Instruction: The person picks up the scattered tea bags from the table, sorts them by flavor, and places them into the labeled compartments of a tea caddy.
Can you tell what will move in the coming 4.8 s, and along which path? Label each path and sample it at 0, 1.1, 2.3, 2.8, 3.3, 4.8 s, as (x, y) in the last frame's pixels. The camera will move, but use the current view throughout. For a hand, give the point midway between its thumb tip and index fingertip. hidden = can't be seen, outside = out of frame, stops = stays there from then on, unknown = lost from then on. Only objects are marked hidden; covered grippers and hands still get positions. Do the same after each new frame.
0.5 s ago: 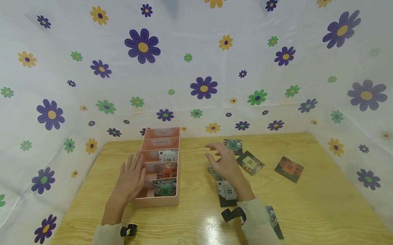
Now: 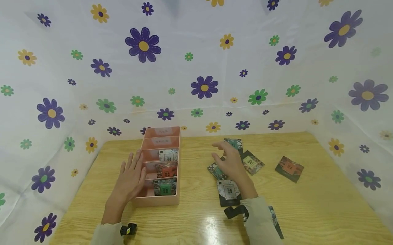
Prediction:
teal tea bag packet: (218, 171) (219, 169) (218, 165) (217, 160) (219, 157) (213, 153)
right hand: (213, 149) (219, 163) (222, 158) (221, 157) (221, 155) (216, 150)

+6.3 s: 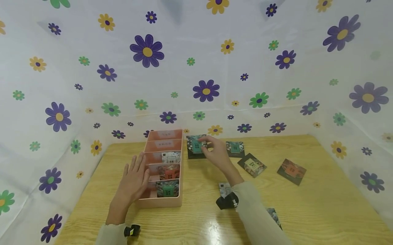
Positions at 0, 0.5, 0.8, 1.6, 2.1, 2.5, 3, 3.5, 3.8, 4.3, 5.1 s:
teal tea bag packet: (196, 146) (189, 142) (186, 138) (174, 134) (170, 136) (169, 140) (168, 143) (170, 145) stops
right hand: (201, 143) (193, 139) (191, 136) (181, 132) (177, 135) (177, 139) (178, 142) (179, 142) (181, 142) (188, 143) (203, 146)

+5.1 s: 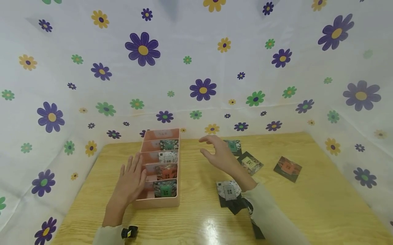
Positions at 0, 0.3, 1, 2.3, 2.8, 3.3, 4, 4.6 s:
yellow tea bag packet: (250, 163) (250, 163) (250, 163) (250, 163) (248, 162) (249, 161) (252, 152) (251, 146)
right hand: (201, 145) (211, 146) (230, 147) (249, 156) (249, 161) (250, 158) (250, 149) (249, 146)

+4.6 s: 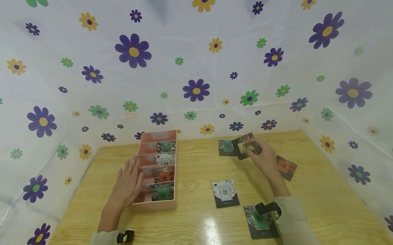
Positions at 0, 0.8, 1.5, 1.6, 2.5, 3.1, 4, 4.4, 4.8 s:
yellow tea bag packet: (244, 146) (239, 143) (237, 141) (235, 141) (212, 135) (199, 131) (187, 128) (178, 126) (172, 126)
right hand: (244, 146) (240, 143) (240, 139) (238, 139) (217, 132) (204, 128) (192, 125) (184, 123) (178, 123)

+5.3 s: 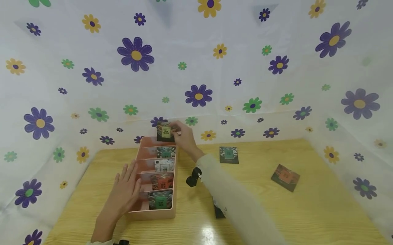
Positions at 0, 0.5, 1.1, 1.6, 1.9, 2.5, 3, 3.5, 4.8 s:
yellow tea bag packet: (166, 132) (165, 137) (167, 141) stops
right hand: (173, 128) (173, 134) (174, 135) (179, 136) (182, 138) (189, 144) (197, 151) (204, 159) (221, 179)

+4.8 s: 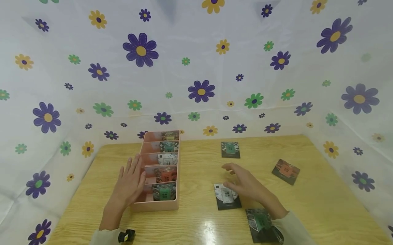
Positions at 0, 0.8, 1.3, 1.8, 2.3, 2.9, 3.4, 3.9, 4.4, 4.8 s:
white tea bag packet: (227, 196) (228, 197) (229, 187) (229, 183) (231, 179) (228, 174) (224, 169) (221, 164) (216, 161) (211, 158)
right hand: (223, 173) (224, 193) (226, 187) (227, 181) (229, 175) (228, 168) (227, 163) (224, 158) (219, 155) (215, 153)

